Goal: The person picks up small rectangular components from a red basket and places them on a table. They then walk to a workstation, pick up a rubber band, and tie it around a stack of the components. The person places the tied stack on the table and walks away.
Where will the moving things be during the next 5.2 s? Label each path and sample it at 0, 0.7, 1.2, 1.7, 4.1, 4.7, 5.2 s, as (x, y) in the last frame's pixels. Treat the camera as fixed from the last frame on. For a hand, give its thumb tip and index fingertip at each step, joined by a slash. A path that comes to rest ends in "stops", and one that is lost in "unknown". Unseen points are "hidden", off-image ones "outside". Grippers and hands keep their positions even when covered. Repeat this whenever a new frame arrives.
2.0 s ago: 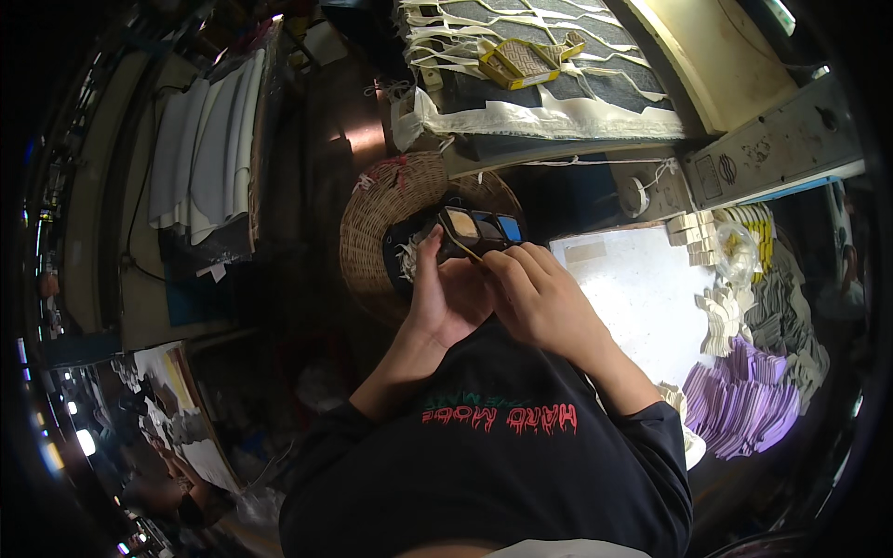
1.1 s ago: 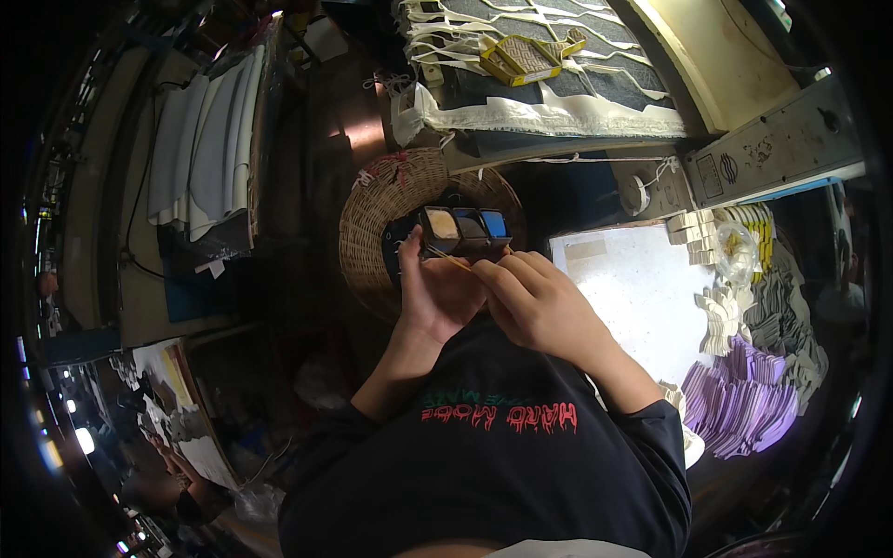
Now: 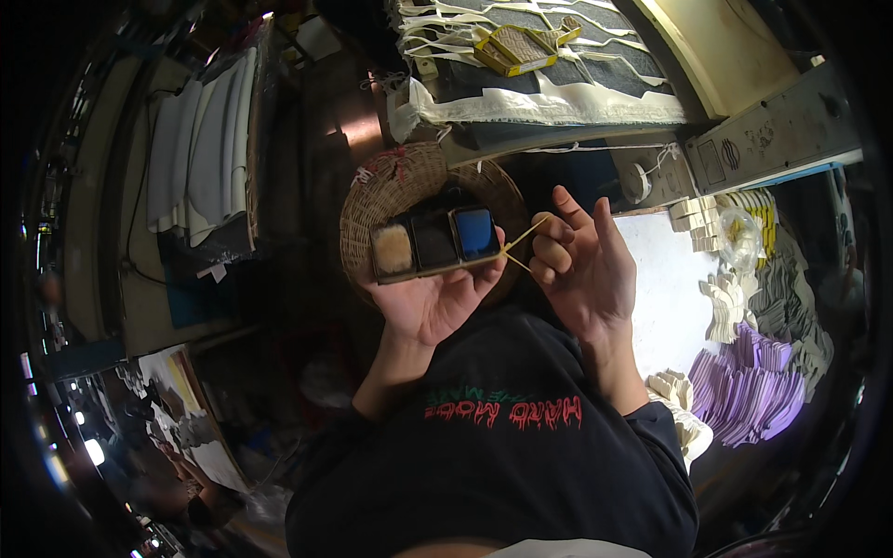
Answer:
stack of small rectangular metal cutting dies: (435, 243) (460, 259) (468, 259) (478, 261) (491, 254) (475, 249) (465, 246)
yellow rubber band: (511, 250) (522, 248) (509, 249) (485, 257) (492, 240) (480, 238) (473, 231)
left hand: (354, 248)/(467, 211) (383, 256)/(478, 220) (414, 257)/(468, 233) (469, 261)/(471, 238) (502, 268)/(477, 241) (498, 262)/(466, 239) (492, 251)/(450, 233)
right hand: (599, 196)/(567, 203) (622, 194)/(563, 158) (620, 201)/(554, 157) (525, 232)/(510, 203) (515, 247)/(498, 235) (499, 248)/(489, 237) (502, 238)/(480, 219)

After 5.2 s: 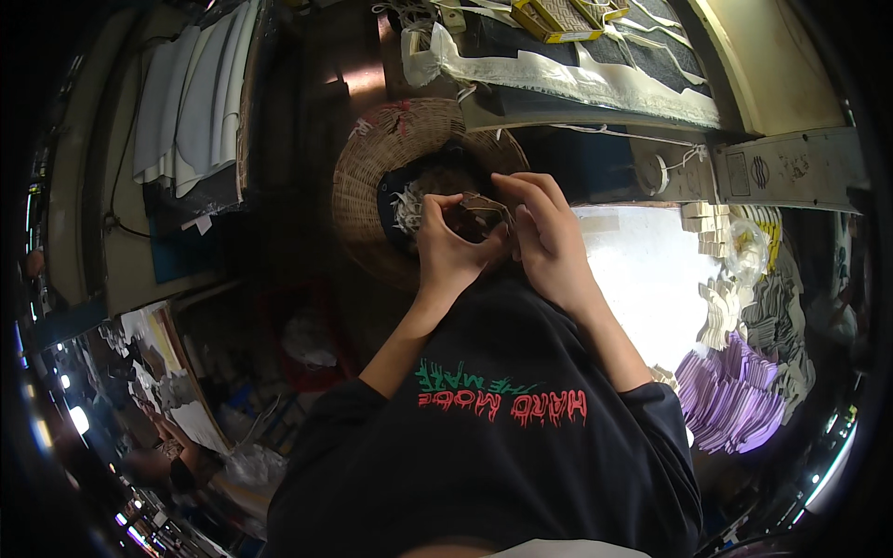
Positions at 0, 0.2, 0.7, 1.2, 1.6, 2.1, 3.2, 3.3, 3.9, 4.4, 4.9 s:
stack of small rectangular metal cutting dies: (476, 219) (476, 216) (473, 215) (456, 200) (461, 187) (466, 194) (524, 213) (523, 214) (507, 209) (502, 210) (503, 233)
yellow rubber band: (488, 205) (491, 205) (489, 211) (467, 200) (452, 176) (456, 185) (539, 165) (538, 165) (516, 182) (516, 175) (505, 185)
left hand: (504, 229)/(460, 203) (500, 225)/(455, 201) (498, 216)/(461, 199) (441, 180)/(466, 188) (401, 173)/(477, 165) (410, 174)/(484, 172) (469, 198)/(473, 180) (478, 199)/(480, 181) (475, 182)/(509, 159) (463, 187)/(505, 159) (470, 191)/(502, 174)
right hand: (521, 219)/(501, 195) (522, 228)/(507, 195) (518, 240)/(516, 219) (520, 236)/(519, 224) (513, 214)/(526, 179) (497, 219)/(517, 165) (551, 177)/(504, 180) (548, 179)/(503, 182) (523, 203)/(508, 187) (522, 197)/(530, 171) (531, 198)/(529, 186)

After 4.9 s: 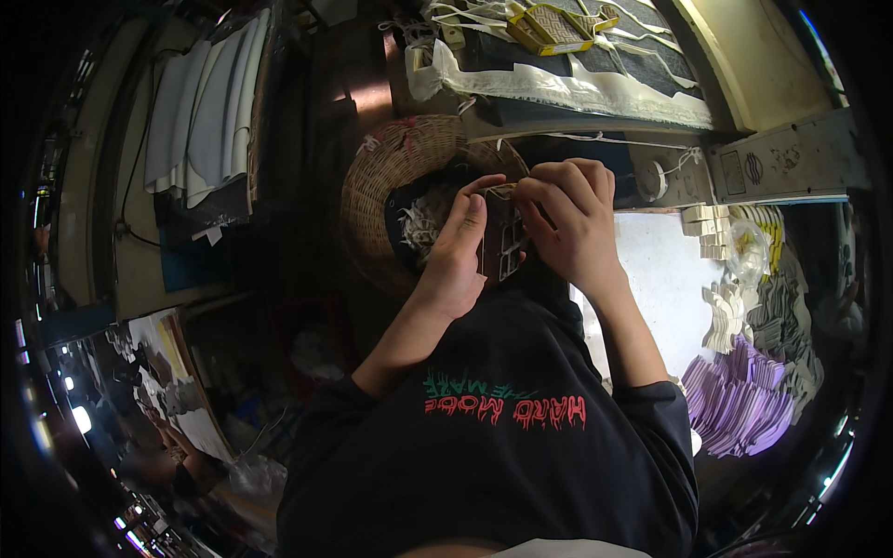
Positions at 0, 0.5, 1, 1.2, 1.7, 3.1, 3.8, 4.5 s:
stack of small rectangular metal cutting dies: (502, 234) (477, 204) (460, 206) (450, 209) (445, 209) (471, 207) (458, 230) (478, 230)
yellow rubber band: (502, 188) (486, 181) (468, 183) (456, 184) (445, 184) (482, 210) hidden hidden
left hand: (470, 195)/(500, 180) (439, 183)/(466, 169) (420, 184)/(452, 178) (411, 191)/(448, 181) (412, 196)/(443, 182) (477, 209)/(464, 178) (413, 191)/(467, 194) (435, 189)/(494, 190)
right hand: (528, 201)/(524, 187) (499, 246)/(494, 227) (497, 264)/(483, 247) (497, 268)/(480, 248) (495, 264)/(477, 241) (502, 226)/(510, 215) (738, 256)/(740, 252) (736, 242)/(737, 246)

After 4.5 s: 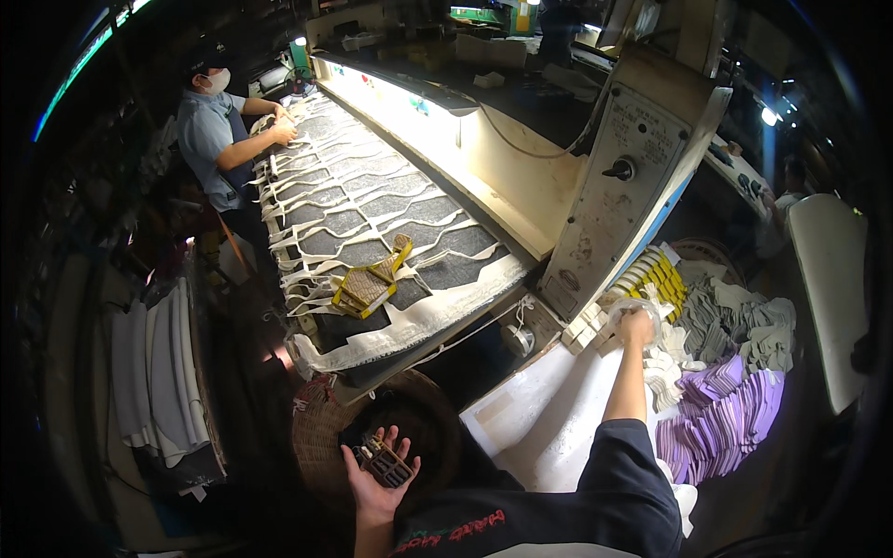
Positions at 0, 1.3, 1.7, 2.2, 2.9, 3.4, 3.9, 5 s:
stack of small rectangular metal cutting dies: (382, 462) (382, 459) (382, 459) (392, 463) (416, 449) (405, 456) (390, 455) (362, 437)
yellow rubber band: hidden (373, 444) (375, 442) (389, 446) (407, 421) (402, 426) (388, 432) hidden
left hand: (340, 444)/(380, 431) (349, 441)/(380, 430) (359, 437)/(379, 429) (378, 440)/(393, 436) (385, 435)/(412, 417) (392, 443)/(403, 422) (373, 442)/(378, 425) (340, 416)/(364, 419)
right hand: (628, 315)/(633, 314) (632, 313)/(637, 316) (610, 352)/(610, 358) (584, 399)/(587, 400) (439, 408)/(419, 406) (438, 414)/(414, 412) (406, 477)/(392, 467) (382, 487)/(382, 475)

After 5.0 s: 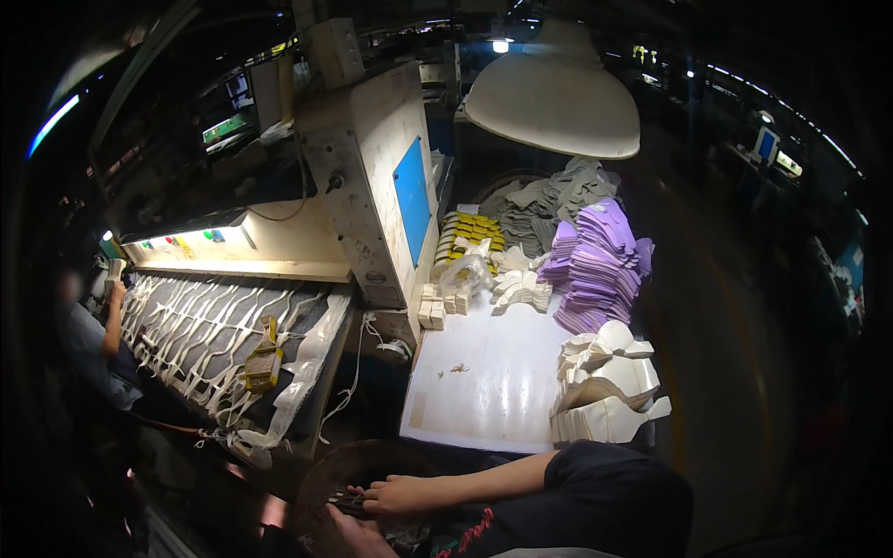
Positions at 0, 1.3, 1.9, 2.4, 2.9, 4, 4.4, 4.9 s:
stack of small rectangular metal cutting dies: (352, 504) (350, 504) (355, 514) (361, 494) (360, 490) (328, 501) (281, 457) (268, 463)
left hand: (322, 500)/(340, 489) (315, 504)/(332, 489) (327, 518)/(339, 500) (342, 506)/(347, 486) (341, 500)/(350, 482) (313, 511)/(317, 490) (268, 469)/(273, 446) (273, 469)/(271, 459)
right hand: (385, 517)/(378, 509) (376, 465)/(367, 460) (469, 283)/(468, 278) (466, 278)/(472, 275) (470, 267)/(476, 267) (470, 283)/(481, 276) (303, 422)/(292, 417) (287, 463)/(270, 450)

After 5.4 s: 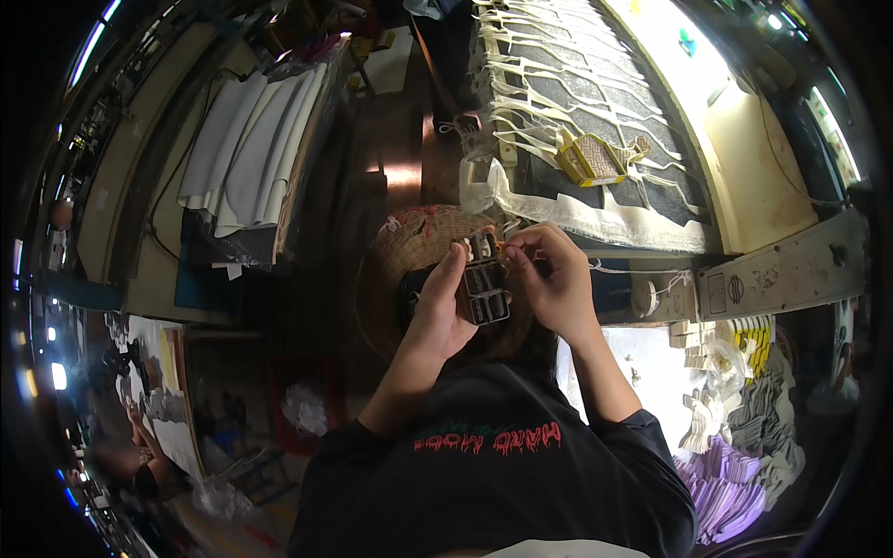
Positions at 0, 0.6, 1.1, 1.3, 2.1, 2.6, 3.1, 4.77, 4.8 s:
stack of small rectangular metal cutting dies: (484, 280) (464, 301) (476, 289) (502, 292) (600, 366) (595, 375) stops
yellow rubber band: (497, 248) (487, 266) hidden hidden hidden hidden hidden hidden hidden
left hand: (446, 243)/(490, 231) (424, 256)/(480, 249) (450, 268)/(473, 259) (476, 281)/(499, 263) (425, 260)/(475, 238) (388, 286)/(442, 257) (393, 285)/(433, 282) (388, 319)/(433, 310) (390, 321)/(433, 311)
right hand: (509, 254)/(512, 240) (502, 273)/(509, 269) (476, 314)/(491, 275) (489, 302)/(505, 275) (592, 360)/(618, 360) (492, 278)/(490, 264) (455, 332)/(469, 303) (400, 356)/(398, 346) (400, 353)/(401, 346)

